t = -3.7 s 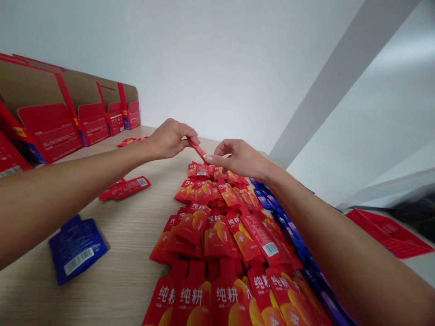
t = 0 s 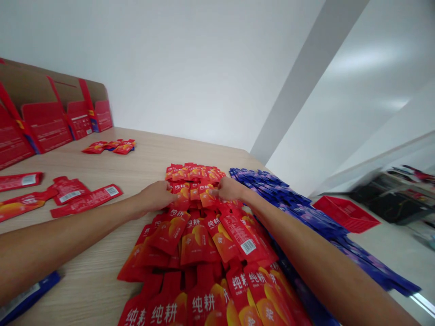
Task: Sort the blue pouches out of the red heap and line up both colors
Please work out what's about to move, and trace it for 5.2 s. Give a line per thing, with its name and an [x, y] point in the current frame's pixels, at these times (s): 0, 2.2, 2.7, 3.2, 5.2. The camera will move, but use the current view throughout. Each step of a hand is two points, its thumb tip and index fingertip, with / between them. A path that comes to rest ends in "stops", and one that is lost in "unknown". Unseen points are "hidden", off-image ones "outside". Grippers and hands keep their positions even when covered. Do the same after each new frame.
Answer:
red pouch: [90, 200] [90, 200] [52, 226] [113, 183] hidden
red pouch: [69, 190] [69, 188] [74, 195] hidden [233, 250]
left hand: [178, 201]/[173, 201] [94, 216]/[97, 191] [87, 202]/[97, 195] unknown
right hand: [210, 191]/[220, 200] [175, 207]/[182, 207] [84, 220]/[89, 223] [131, 179]/[135, 188] [226, 224]/[246, 233]

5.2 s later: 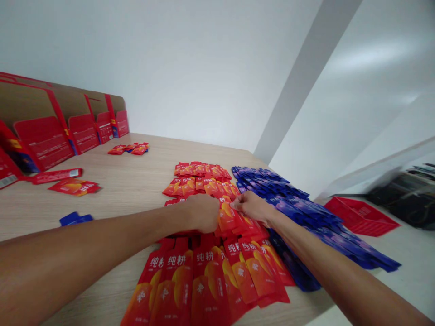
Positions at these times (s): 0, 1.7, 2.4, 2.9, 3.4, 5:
blue pouch: [75, 219] [75, 219] [75, 219] [75, 219] [75, 219] [153, 219]
red pouch: [74, 187] hidden [248, 281] [254, 280] [251, 283] [259, 293]
red pouch: [57, 176] [57, 176] [122, 187] [130, 183] [140, 179] hidden
right hand: [226, 206]/[242, 212] [208, 206]/[218, 213] [244, 263]/[254, 261] [249, 264]/[261, 271] [249, 251]/[250, 254] [231, 258]/[243, 265]

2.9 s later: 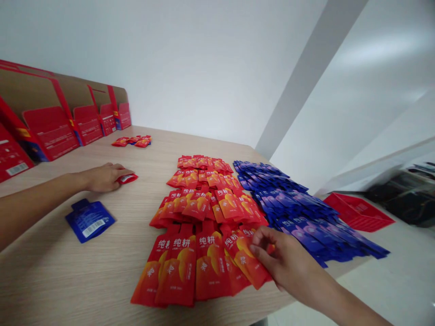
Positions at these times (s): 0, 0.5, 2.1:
blue pouch: [90, 220] [90, 220] [161, 205]
red pouch: [251, 257] [249, 259] [256, 266]
red pouch: [133, 174] [143, 169] hidden
right hand: [247, 245]/[257, 252] [247, 233]/[248, 237] [232, 237]/[242, 244]

